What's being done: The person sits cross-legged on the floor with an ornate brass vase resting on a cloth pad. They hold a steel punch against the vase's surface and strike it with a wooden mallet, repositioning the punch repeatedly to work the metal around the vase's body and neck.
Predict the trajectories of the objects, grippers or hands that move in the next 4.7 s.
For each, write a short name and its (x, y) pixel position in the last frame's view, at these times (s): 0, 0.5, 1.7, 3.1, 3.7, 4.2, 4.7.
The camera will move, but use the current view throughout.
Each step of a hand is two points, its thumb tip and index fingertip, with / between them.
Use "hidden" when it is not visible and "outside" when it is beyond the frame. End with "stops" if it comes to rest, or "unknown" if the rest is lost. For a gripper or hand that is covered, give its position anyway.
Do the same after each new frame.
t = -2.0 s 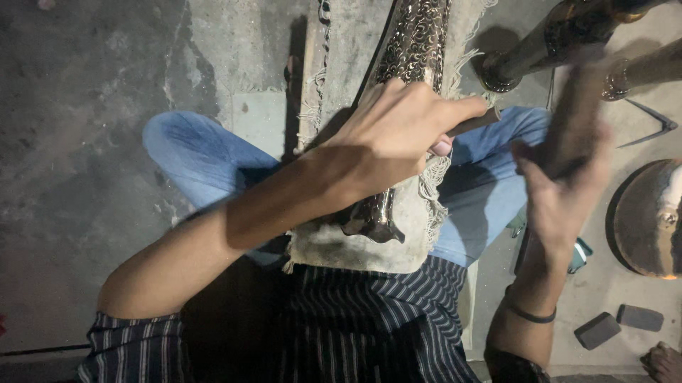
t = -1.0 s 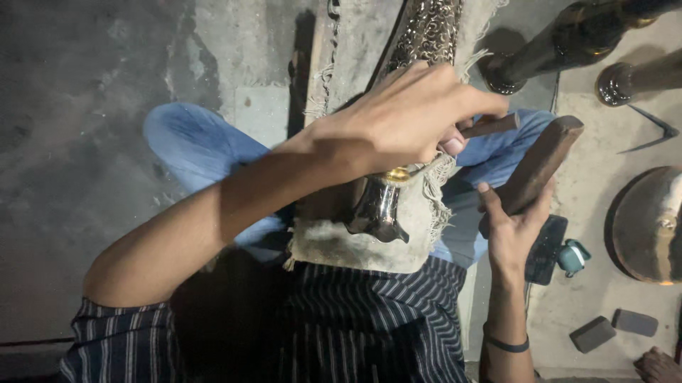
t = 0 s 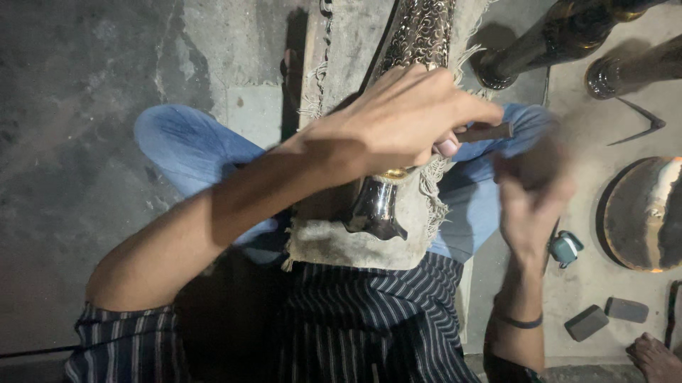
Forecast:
steel punch: (477, 134) (469, 128) (411, 108) (460, 121) (457, 123) (457, 124) (441, 123)
wooden mallet: (541, 162) (540, 135) (492, 10) (618, 98) (530, 153) (620, 141) (513, 107)
left hand: (435, 131)/(491, 118) (430, 122)/(484, 104) (409, 114)/(411, 96) (415, 125)/(472, 94) (436, 129)/(484, 109) (435, 132)/(478, 104) (419, 129)/(453, 105)
right hand: (501, 161)/(558, 125) (522, 173)/(572, 110) (505, 81)/outside (538, 142)/(638, 80) (502, 181)/(542, 142) (549, 148)/(651, 104) (536, 143)/(551, 94)

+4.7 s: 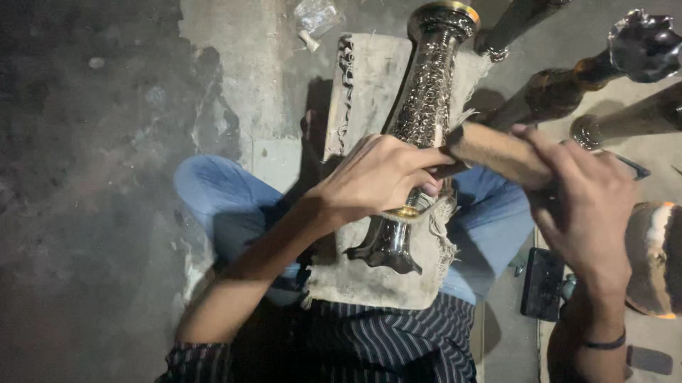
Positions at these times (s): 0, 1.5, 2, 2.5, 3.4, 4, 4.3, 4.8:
steel punch: (445, 171) (400, 163) (434, 159) (442, 164) (437, 163) (433, 162) (421, 156) (400, 148)
wooden mallet: (509, 157) (446, 90) (526, 119) (508, 143) (645, 138) (599, 96) (484, 118) (431, 96)
left hand: (425, 176)/(455, 156) (409, 171)/(407, 163) (421, 175)/(435, 152) (428, 175)/(442, 154) (422, 171)/(443, 157) (423, 175)/(437, 157) (411, 168)/(424, 153) (409, 165)/(405, 159)
right hand: (534, 190)/(542, 147) (492, 126)/(460, 52) (519, 154)/(555, 88) (521, 179)/(521, 102) (614, 175)/(629, 134) (533, 144)/(597, 78) (533, 145)/(515, 86) (493, 123)/(462, 60)

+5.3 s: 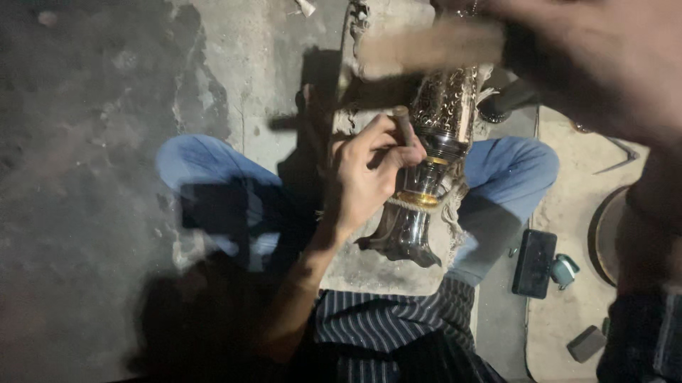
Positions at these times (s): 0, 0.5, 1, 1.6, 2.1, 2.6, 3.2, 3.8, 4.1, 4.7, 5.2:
steel punch: (406, 130) (427, 137) (429, 155) (423, 143) (419, 147) (399, 136) (370, 129) (369, 129) (331, 111) (432, 162) (454, 162)
wooden mallet: (442, 48) (542, 49) (502, 132) (632, 66) (543, 60) (472, 36) (342, 44) (378, 78) (560, 83) (530, 148) (613, 147)
left hand: (415, 146)/(412, 141) (418, 150)/(425, 137) (417, 159)/(432, 148) (418, 149)/(435, 143) (415, 152)/(428, 150) (406, 147)/(411, 149) (387, 144)/(381, 135) (383, 149)/(376, 137) (353, 129)/(346, 116) (425, 167)/(438, 148) (414, 163)/(454, 149)
right hand: (496, 85)/(473, 28) (530, 103)/(525, 42) (541, 146)/(544, 96) (567, 98)/(578, 60) (521, 105)/(545, 15) (526, 102)/(484, 41) (454, 61)/(393, 31) (459, 74)/(407, 27) (524, 120)/(562, 83) (485, 153)/(513, 137) (541, 165)/(609, 133)

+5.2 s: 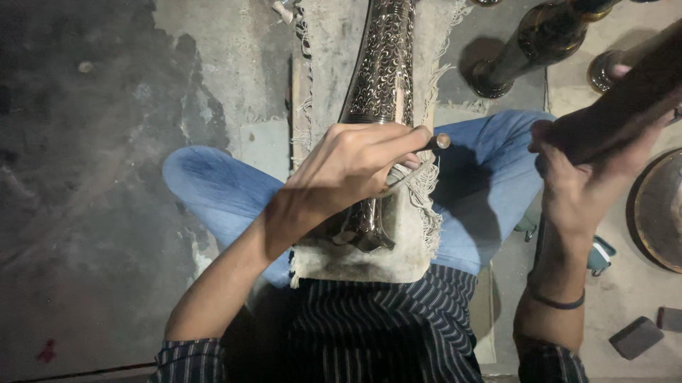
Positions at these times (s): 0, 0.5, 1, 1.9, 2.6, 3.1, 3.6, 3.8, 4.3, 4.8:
steel punch: (430, 145) (433, 145) (443, 132) (464, 140) (481, 134) (455, 117) (428, 137) (421, 136) (424, 132) (427, 134)
wooden mallet: (618, 106) (507, 142) (573, 130) (533, 146) (573, 141) (520, 108) (518, 126) (568, 113) (653, 68) (512, 111)
left hand: (392, 150)/(426, 131) (401, 144)/(435, 138) (416, 138)/(444, 120) (442, 142)/(486, 113) (441, 129)/(470, 116) (412, 135)/(444, 113) (403, 151)/(424, 124) (404, 138)/(420, 113) (417, 145)/(420, 117) (407, 137)/(424, 126)
right hand: (539, 137)/(611, 91) (543, 170)/(600, 127) (539, 172)/(554, 107) (493, 172)/(530, 147) (517, 182)/(560, 127) (532, 143)/(564, 70) (584, 173)/(571, 112) (556, 157)/(583, 92) (588, 140)/(619, 91) (597, 127)/(576, 66)

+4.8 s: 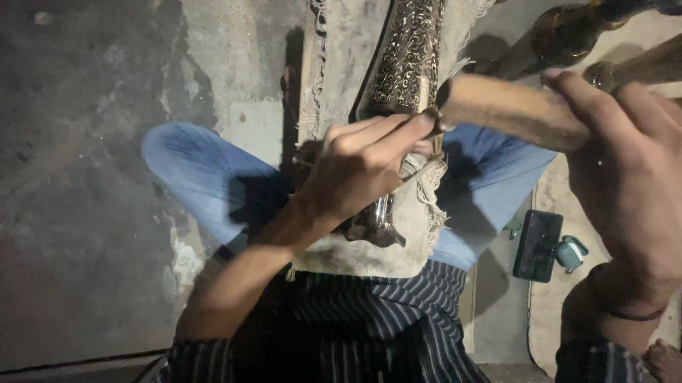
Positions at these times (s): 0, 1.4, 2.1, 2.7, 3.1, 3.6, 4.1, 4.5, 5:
steel punch: (433, 129) (465, 128) (434, 116) (342, 100) (382, 129) (379, 127) (405, 126) (431, 117) (437, 121)
wooden mallet: (517, 113) (627, 145) (517, 92) (559, 105) (527, 133) (530, 28) (482, 42) (553, 80) (520, 91)
left hand: (411, 130)/(431, 120) (418, 127)/(483, 101) (411, 142)/(434, 101) (363, 107)/(368, 102) (393, 129)/(387, 118) (396, 136)/(385, 130) (405, 137)/(408, 135) (416, 126)/(428, 112) (410, 133)/(435, 104)
right hand: (595, 134)/(587, 73) (552, 162)/(636, 132) (574, 134)/(562, 63) (518, 144)/(555, 109) (476, 144)/(501, 137) (512, 86)/(486, 35) (529, 98)/(495, 14) (539, 140)/(561, 54) (549, 123)/(588, 82)

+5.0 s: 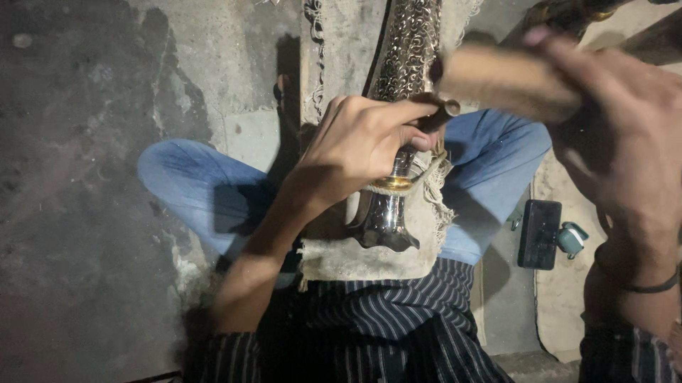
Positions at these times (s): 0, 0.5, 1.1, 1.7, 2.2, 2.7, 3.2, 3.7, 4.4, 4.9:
steel punch: (436, 119) (402, 112) (371, 121) (385, 125) (397, 111) (409, 116) (375, 107) (357, 118) (359, 119) (366, 109)
wooden mallet: (514, 85) (455, 15) (396, 60) (371, 93) (437, 42) (543, 14) (367, 68) (345, 76) (334, 83) (355, 47)
left hand: (410, 133)/(433, 103) (400, 134)/(399, 121) (381, 128)/(382, 125) (389, 133)/(392, 136) (396, 122)/(407, 112) (401, 128)/(418, 111) (388, 122)/(385, 117) (380, 129)/(373, 125) (377, 133)/(373, 127) (386, 119)/(384, 117)
right hand: (543, 114)/(579, 72) (514, 64)/(472, 11) (457, 69)/(408, 18) (457, 73)/(392, 24) (505, 78)/(470, 6) (529, 81)/outside (456, 55)/(397, 12) (424, 58)/(381, 36) (416, 55)/(370, 25) (448, 73)/(387, 19)

